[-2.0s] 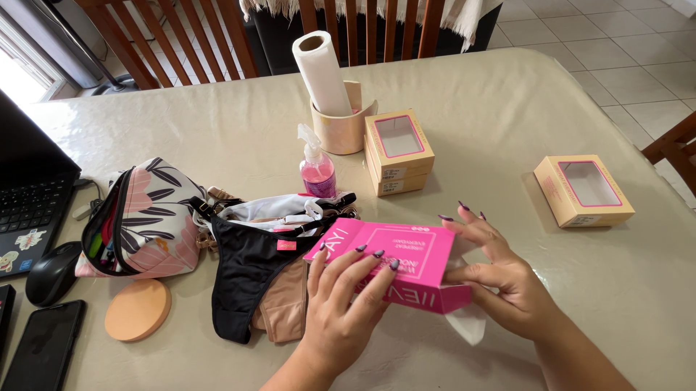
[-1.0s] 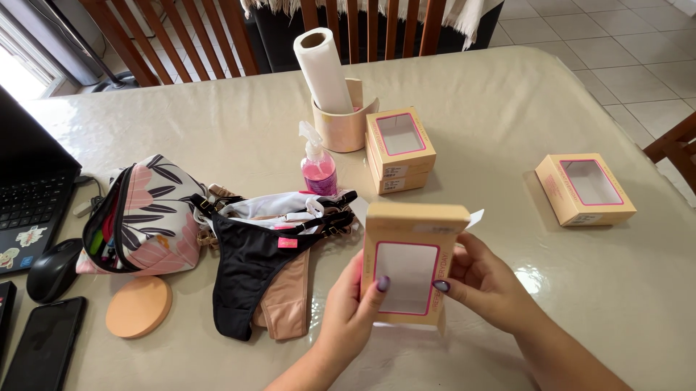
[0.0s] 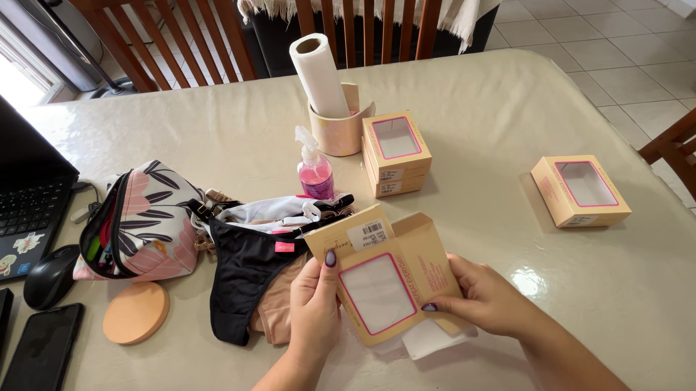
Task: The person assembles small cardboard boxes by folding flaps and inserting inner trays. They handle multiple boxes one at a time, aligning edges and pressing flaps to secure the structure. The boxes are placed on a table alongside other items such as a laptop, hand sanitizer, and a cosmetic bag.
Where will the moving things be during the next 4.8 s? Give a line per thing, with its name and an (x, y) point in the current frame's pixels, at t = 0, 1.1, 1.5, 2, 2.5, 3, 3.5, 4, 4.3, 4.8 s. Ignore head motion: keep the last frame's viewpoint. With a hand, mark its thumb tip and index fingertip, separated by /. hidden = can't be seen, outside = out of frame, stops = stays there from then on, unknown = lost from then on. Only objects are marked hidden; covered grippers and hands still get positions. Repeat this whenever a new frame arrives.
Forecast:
peach and pink window box: (386, 285) (387, 234) (491, 150) (473, 177) (480, 179) stops
peach and pink window box: (581, 191) (581, 191) (581, 191) (581, 191) (581, 191) (580, 183) (383, 263) (402, 268) (421, 267) (426, 269)
left hand: (331, 259)/(349, 245) (375, 271)/(384, 280) (382, 276)/(397, 276) (384, 276)/(400, 279) (386, 277)/(400, 281) (383, 276)/(398, 280) (351, 270)/(337, 229) (356, 288)/(349, 240) (366, 287)/(364, 246) (367, 295)/(366, 249)
right hand: (432, 302)/(422, 271) (447, 271)/(437, 242) (518, 193)/(537, 174) (508, 202)/(526, 182) (573, 195)/(631, 175) (563, 203)/(634, 179) (419, 302)/(428, 249) (464, 264)/(458, 218) (489, 266)/(483, 224) (490, 273)/(487, 232)

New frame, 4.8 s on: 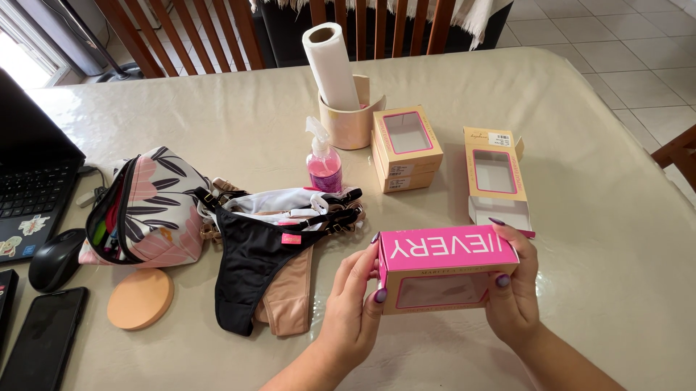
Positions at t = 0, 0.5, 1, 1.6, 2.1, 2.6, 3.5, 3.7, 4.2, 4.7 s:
peach and pink window box: (446, 268) (439, 270) (438, 269) (449, 267) (436, 293) (443, 289) (439, 296) (440, 295) (439, 277) (436, 288)
left hand: (377, 292)/(376, 245) (373, 290)/(371, 249) (368, 288)/(365, 251) (351, 274)/(355, 245) (335, 266)/(333, 294) (345, 260)/(346, 258) (386, 299)/(395, 297) (388, 298)/(398, 295) (359, 273)/(359, 263) (371, 275)/(383, 267)
right hand: (503, 274)/(500, 233) (494, 275)/(494, 234) (492, 271)/(491, 229) (509, 247)/(492, 213) (502, 268)/(478, 230) (509, 261)/(486, 228) (500, 265)/(473, 231) (500, 264)/(473, 230) (494, 257)/(479, 222) (483, 264)/(466, 228)

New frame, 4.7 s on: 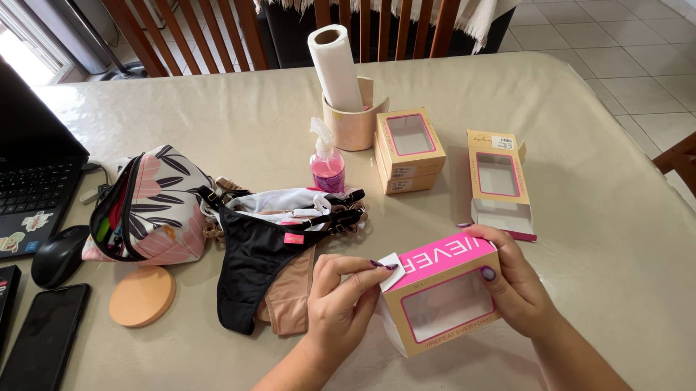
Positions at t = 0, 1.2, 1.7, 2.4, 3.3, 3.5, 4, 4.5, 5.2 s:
peach and pink window box: (440, 292) (470, 254) (478, 249) (450, 260) (441, 279) (437, 285) (435, 289) (430, 292) (429, 295)
left hand: (374, 278)/(386, 270) (399, 290)/(411, 285) (409, 314)/(409, 283) (422, 317)/(399, 280) (417, 309)/(396, 259) (420, 313)/(394, 254) (420, 312)/(390, 251) (417, 314)/(382, 270) (417, 314)/(383, 270)
right hand: (487, 268)/(470, 231) (532, 234)/(514, 205) (543, 231)/(526, 201) (498, 285)/(506, 242) (478, 312)/(485, 266) (474, 315)/(481, 276) (466, 323)/(473, 284) (478, 325)/(481, 258) (481, 321)/(476, 264)

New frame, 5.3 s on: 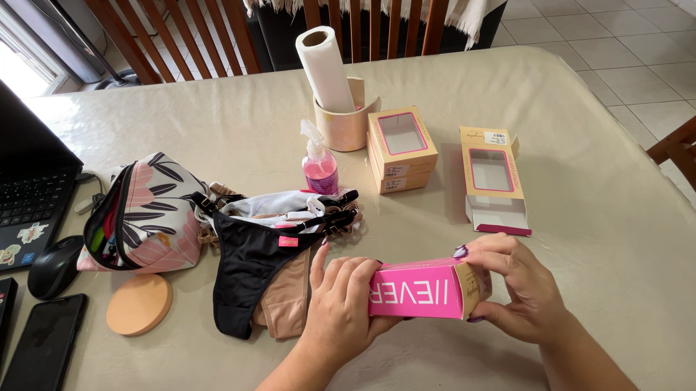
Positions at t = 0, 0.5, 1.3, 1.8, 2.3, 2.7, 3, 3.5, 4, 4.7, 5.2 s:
peach and pink window box: (422, 290) (421, 286) (418, 283) (418, 283) (417, 281) (416, 279) (415, 277) (412, 270) (407, 265) (416, 273) (416, 274)
left hand: (410, 310)/(376, 267) (410, 310)/(373, 267) (408, 308)/(373, 264) (406, 305)/(373, 262) (410, 307)/(373, 263) (413, 306)/(373, 261) (414, 305)/(372, 261) (408, 299)/(368, 258) (402, 292)/(363, 254) (406, 300)/(372, 257) (409, 302)/(374, 259)
right hand: (473, 313)/(469, 258) (471, 310)/(469, 255) (469, 308)/(477, 250) (467, 308)/(480, 252) (466, 306)/(481, 250) (465, 303)/(484, 248) (462, 299)/(486, 246) (473, 280)/(507, 245) (499, 272)/(497, 250) (459, 309)/(451, 274) (475, 288)/(458, 273)

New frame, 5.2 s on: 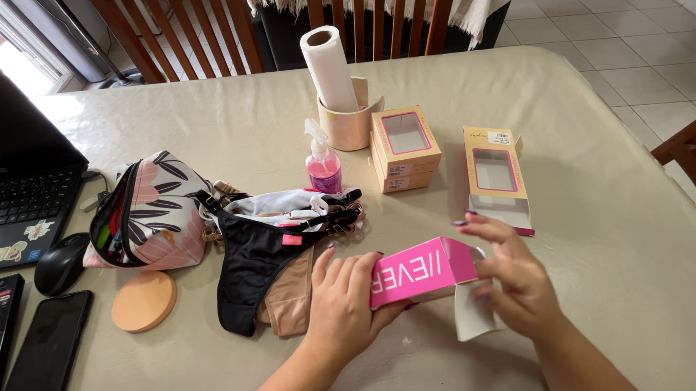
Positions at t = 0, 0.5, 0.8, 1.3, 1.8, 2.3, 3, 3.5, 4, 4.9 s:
left hand: (413, 302)/(378, 258) (399, 301)/(367, 260) (403, 303)/(376, 264) (398, 283)/(376, 256) (404, 289)/(376, 255) (390, 277)/(374, 244) (399, 285)/(395, 269) (400, 288)/(396, 259) (390, 276)/(377, 251) (408, 292)/(363, 230)
right hand: (479, 288)/(462, 273) (471, 262)/(502, 266) (470, 261)/(462, 271) (483, 266)/(455, 275) (516, 256)/(474, 256) (492, 291)/(468, 208) (453, 269)/(443, 228) (469, 250)/(437, 243) (458, 265)/(473, 223) (463, 264)/(441, 220)

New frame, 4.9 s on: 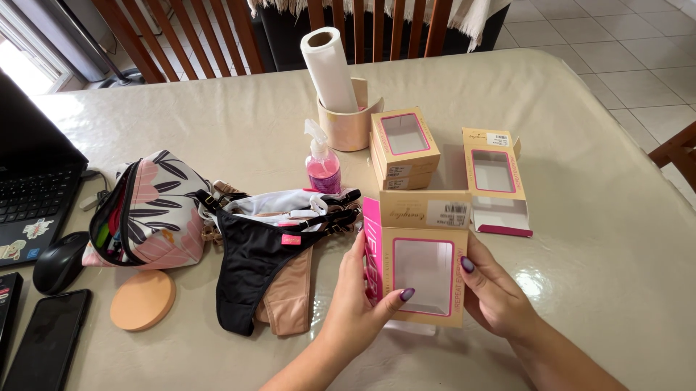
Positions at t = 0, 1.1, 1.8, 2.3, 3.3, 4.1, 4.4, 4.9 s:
peach and pink window box: (419, 269) (399, 255) (411, 273) (414, 280) (402, 261) (402, 260) (397, 263) (389, 257)
left hand: (406, 291)/(362, 229) (379, 270)/(386, 241) (384, 272)/(402, 262) (377, 268)/(397, 265) (356, 251)/(385, 244) (365, 260)/(371, 251) (366, 260)/(364, 234) (357, 254)/(357, 236)
right hand: (461, 263)/(439, 220) (433, 288)/(421, 246) (448, 266)/(436, 248) (447, 269)/(436, 247) (439, 278)/(431, 248) (446, 280)/(423, 234) (451, 276)/(419, 272) (435, 290)/(418, 267)

